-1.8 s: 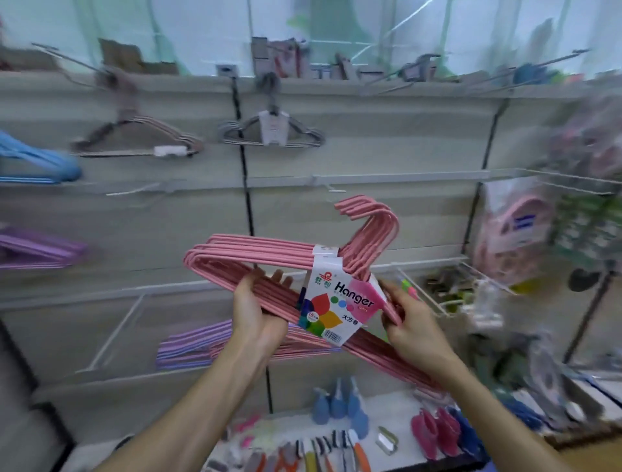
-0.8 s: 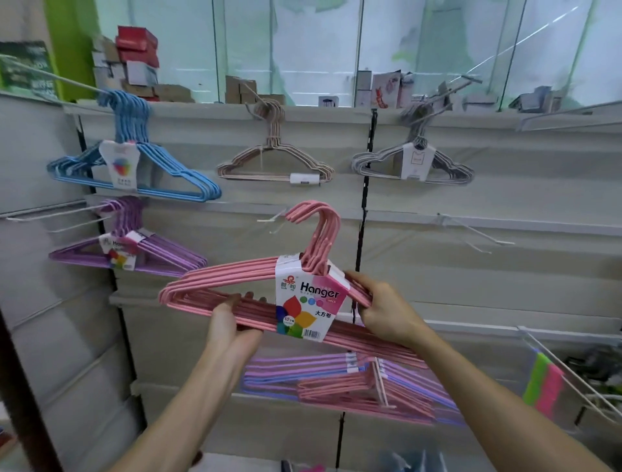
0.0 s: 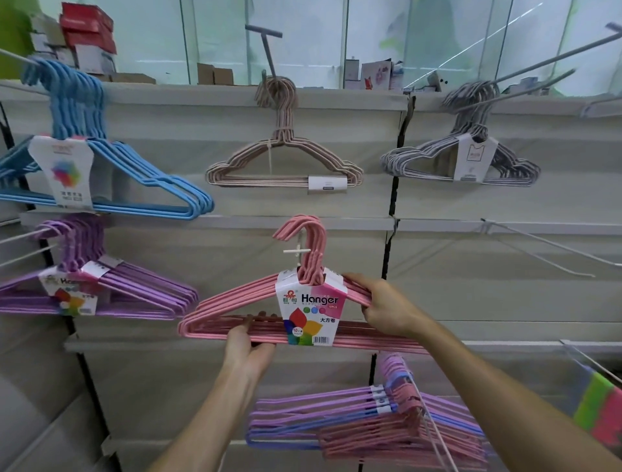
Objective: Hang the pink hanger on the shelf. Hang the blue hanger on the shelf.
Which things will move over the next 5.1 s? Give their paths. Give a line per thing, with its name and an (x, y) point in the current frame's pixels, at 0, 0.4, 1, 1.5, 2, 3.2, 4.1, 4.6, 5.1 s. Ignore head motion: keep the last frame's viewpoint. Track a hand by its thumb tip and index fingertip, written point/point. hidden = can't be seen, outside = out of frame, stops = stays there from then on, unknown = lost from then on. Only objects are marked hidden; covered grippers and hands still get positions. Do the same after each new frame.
bundle of pink hangers: (311, 308) (310, 288) (305, 286) (305, 289) (305, 289) hidden hidden hidden hidden
left hand: (260, 318)/(261, 312) (266, 300)/(269, 293) (262, 294)/(266, 288) (245, 318)/(248, 313) (292, 304)/(302, 297) unknown
right hand: (370, 308)/(343, 275) (359, 291)/(335, 263) (345, 290)/(329, 262) (346, 287)/(348, 262) (378, 261)/(376, 247) unknown

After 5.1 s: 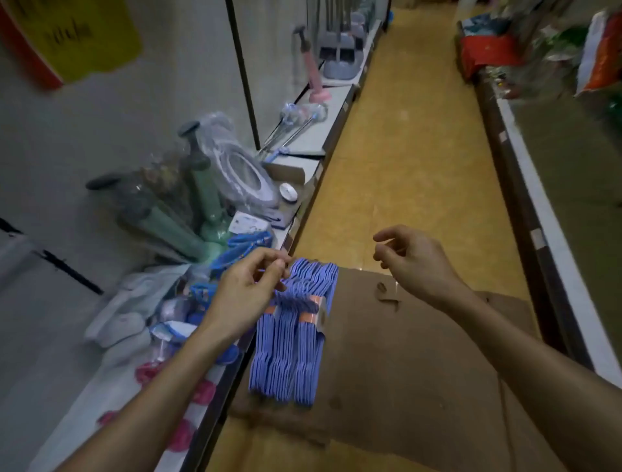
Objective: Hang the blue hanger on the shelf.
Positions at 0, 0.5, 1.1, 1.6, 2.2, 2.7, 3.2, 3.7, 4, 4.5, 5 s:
thick bundle of blue hangers: (299, 326) (299, 326) (295, 330) (300, 330) (354, 336) (365, 341) (361, 338) (361, 333) (372, 320) (372, 313) (385, 274)
left hand: (279, 261)/(292, 261) (277, 301)/(284, 302) (285, 296)/(298, 284) (287, 296)/(300, 284) (354, 307)/(356, 287) (369, 314)/(371, 296) (366, 313)/(367, 298) (349, 303)/(352, 293) (328, 307)/(318, 303) (335, 286)/(341, 286) (336, 251)/(342, 252)
right hand: (380, 242)/(372, 237) (341, 302)/(336, 300) (294, 354)/(297, 347) (294, 349)/(296, 341) (364, 363)/(361, 357) (369, 364)/(369, 355) (352, 378)/(387, 349) (366, 373)/(387, 342) (387, 364)/(405, 332) (395, 360)/(397, 337) (423, 319)/(421, 303)

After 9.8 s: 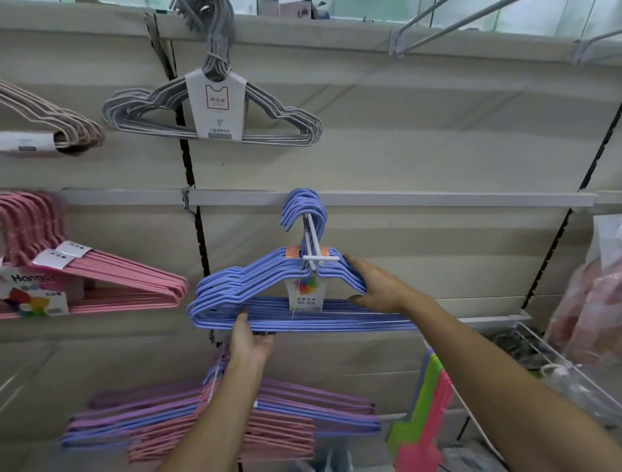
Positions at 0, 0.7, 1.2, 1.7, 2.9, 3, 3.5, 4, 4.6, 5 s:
thick bundle of blue hangers: (306, 285) (344, 339) stops
left hand: (254, 304)/(258, 304) (337, 336)/(346, 335) outside unknown
right hand: (349, 301)/(346, 254) (461, 273)/(455, 246) outside unknown

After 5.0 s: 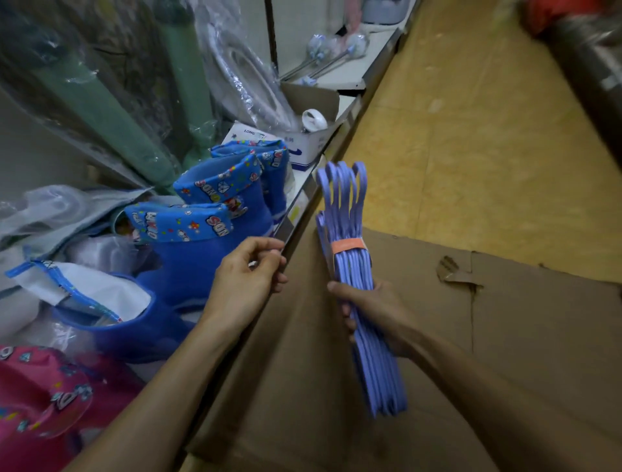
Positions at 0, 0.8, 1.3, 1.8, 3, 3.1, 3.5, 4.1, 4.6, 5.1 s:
thin bundle of blue hangers: (352, 268) (409, 256) outside hidden hidden hidden hidden hidden hidden hidden
left hand: (272, 248)/(283, 244) (320, 231)/(354, 232) outside unknown
right hand: (327, 287)/(339, 292) (492, 314)/(496, 310) outside unknown

